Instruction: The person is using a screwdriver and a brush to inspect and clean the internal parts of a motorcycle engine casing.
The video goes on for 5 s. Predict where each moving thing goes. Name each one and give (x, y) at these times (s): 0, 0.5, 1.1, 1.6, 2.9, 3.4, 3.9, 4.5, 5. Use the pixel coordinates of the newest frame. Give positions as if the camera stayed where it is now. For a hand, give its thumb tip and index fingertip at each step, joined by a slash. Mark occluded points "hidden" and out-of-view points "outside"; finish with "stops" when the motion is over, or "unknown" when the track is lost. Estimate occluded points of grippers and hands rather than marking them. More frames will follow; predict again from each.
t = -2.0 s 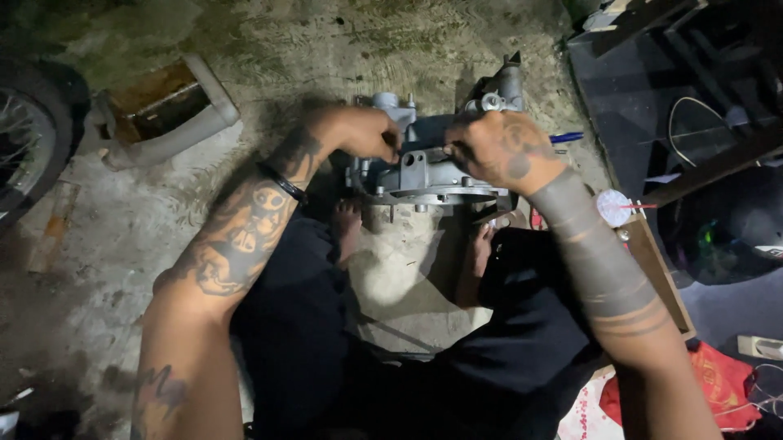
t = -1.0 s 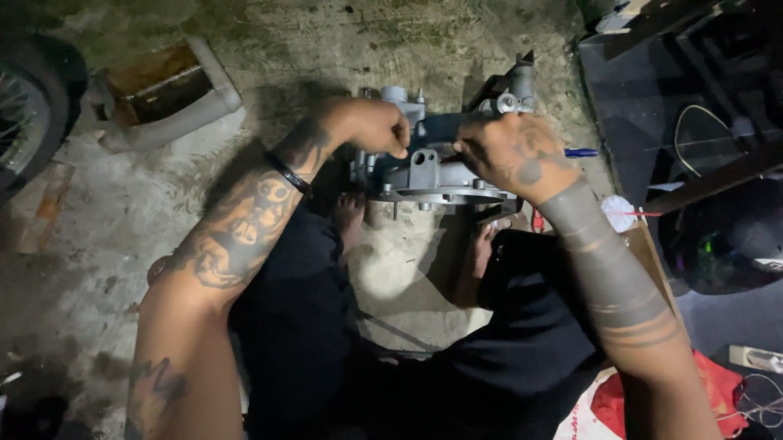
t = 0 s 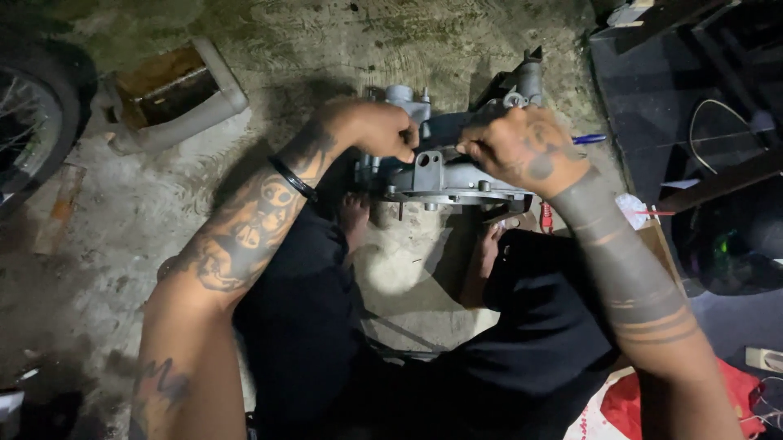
blue-handled cleaning brush: (526, 144) (527, 143) (539, 139) (552, 121) (538, 152) (531, 158) stops
left hand: (418, 157)/(406, 148) (416, 156)/(407, 148) (425, 140)/(427, 146) (445, 137)/(427, 143) (437, 127)/(420, 145) (419, 162)/(385, 167) (420, 163)/(384, 157) (419, 162)/(396, 164) (420, 162)/(404, 161)
right hand: (467, 150)/(468, 154) (471, 148)/(464, 148) (502, 144)/(492, 143) (529, 118)/(529, 113) (542, 159)/(524, 143) (524, 164)/(507, 149) (530, 161)/(511, 148) (510, 165)/(500, 155) (519, 167)/(507, 159)

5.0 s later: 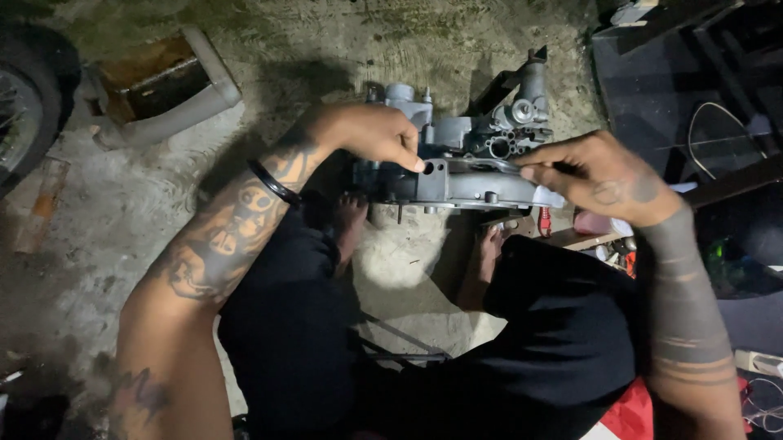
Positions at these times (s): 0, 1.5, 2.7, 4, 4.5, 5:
blue-handled cleaning brush: (532, 169) (538, 168) (544, 164) (534, 148) (523, 149) (520, 153)
left hand: (422, 169)/(405, 167) (414, 179)/(414, 174) (414, 179)/(408, 171) (415, 179)/(406, 171) (416, 179)/(416, 152) (416, 180)/(417, 149)
right hand: (526, 178)/(513, 168) (533, 183)/(518, 165) (557, 185)/(542, 167) (540, 157)/(530, 140) (528, 161)/(518, 142) (522, 169)/(513, 148)

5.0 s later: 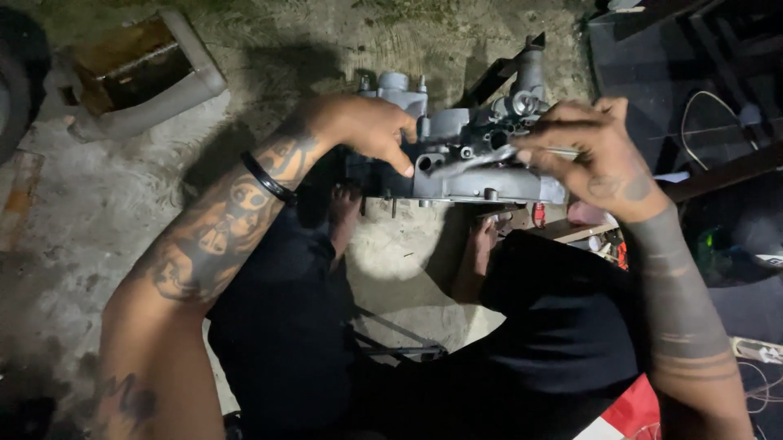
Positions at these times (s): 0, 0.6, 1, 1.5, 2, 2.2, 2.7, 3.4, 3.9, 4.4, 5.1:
blue-handled cleaning brush: (520, 148) (531, 143) (514, 137) (509, 138) (514, 133) (519, 128) (525, 125) (530, 121) (525, 125) stops
right hand: (522, 164)/(512, 142) (530, 158)/(530, 142) (501, 164)/(515, 139) (479, 183)/(513, 140) (483, 174)/(515, 132) (489, 169)/(519, 123) (491, 163)/(519, 114) (497, 151)/(530, 118) (492, 153)/(529, 123) (488, 152)/(525, 125) (497, 161)/(518, 127)

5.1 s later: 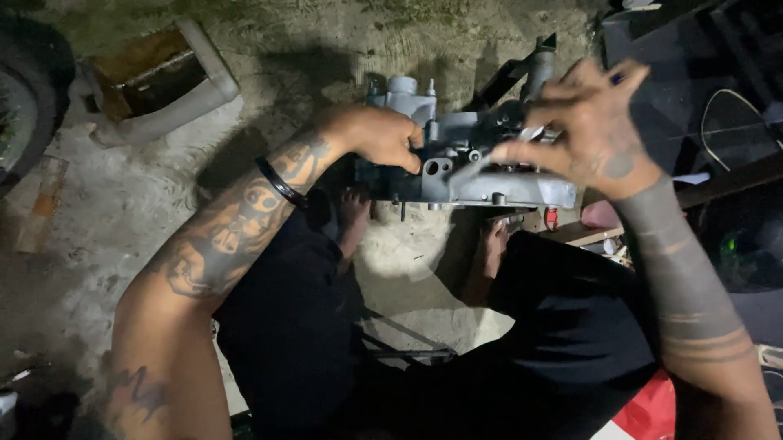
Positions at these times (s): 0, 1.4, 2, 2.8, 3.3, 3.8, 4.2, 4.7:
blue-handled cleaning brush: (531, 132) (584, 120) (597, 128) (601, 125) (574, 133) (542, 173) (523, 180) (499, 186)
left hand: (421, 170)/(418, 148) (446, 163)/(441, 177) (462, 181)/(442, 190) (420, 183)/(445, 175) (425, 194)/(460, 173) (467, 187)/(491, 145) (492, 176)/(498, 170) (445, 157)/(446, 150)
right hand: (505, 166)/(527, 131) (564, 127)/(598, 128) (574, 135)/(607, 139) (585, 127)/(610, 128) (559, 129)/(591, 148) (521, 172)/(511, 171) (528, 194)/(518, 171) (497, 201)/(503, 181)

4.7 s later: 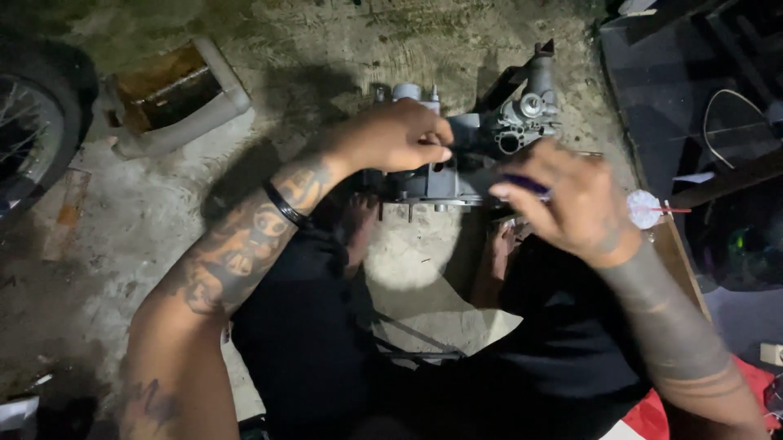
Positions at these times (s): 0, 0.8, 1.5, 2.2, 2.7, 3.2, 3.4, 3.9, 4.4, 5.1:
blue-handled cleaning brush: (502, 178) (478, 209) (462, 235) (454, 230) (471, 234) (469, 237) (471, 225) (462, 238) (459, 242) (470, 226)
left hand: (449, 155)/(450, 148) (439, 162)/(447, 156) (439, 165)/(447, 159) (440, 163)/(444, 160) (441, 164)/(445, 160) (441, 163)/(444, 160) (441, 162)/(444, 157) (443, 160)/(444, 157) (440, 162)/(442, 161) (439, 164)/(439, 162)
right hand: (499, 191)/(505, 174) (479, 221)/(499, 225) (469, 262)/(486, 264) (455, 254)/(460, 257) (487, 263)/(498, 270) (478, 255)/(489, 267) (471, 234)/(489, 245) (452, 264)/(462, 272) (453, 287)/(464, 278) (457, 256)/(471, 250)

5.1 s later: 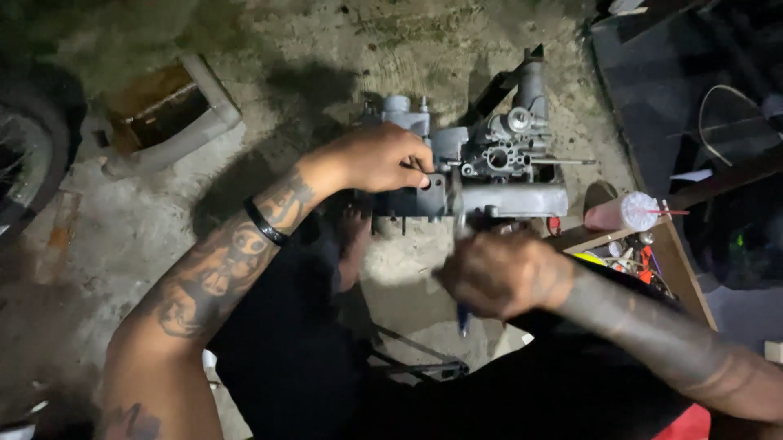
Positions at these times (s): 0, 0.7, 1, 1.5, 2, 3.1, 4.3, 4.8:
blue-handled cleaning brush: (460, 247) (453, 256) (460, 331) (678, 239) (618, 167) (582, 142) (627, 126) (616, 136)
left hand: (428, 181)/(428, 178) (430, 181)/(431, 178) (428, 181)/(431, 178) (441, 186)/(447, 185) (447, 179)/(440, 187) (455, 165)/(473, 127) (465, 173)/(493, 117) (461, 174)/(493, 119)
right hand: (448, 278)/(462, 271) (445, 295)/(446, 287) (467, 359)/(471, 346) (689, 242)/(669, 233) (614, 177)/(614, 161) (581, 139)/(595, 162) (623, 123)/(632, 149) (618, 131)/(624, 149)

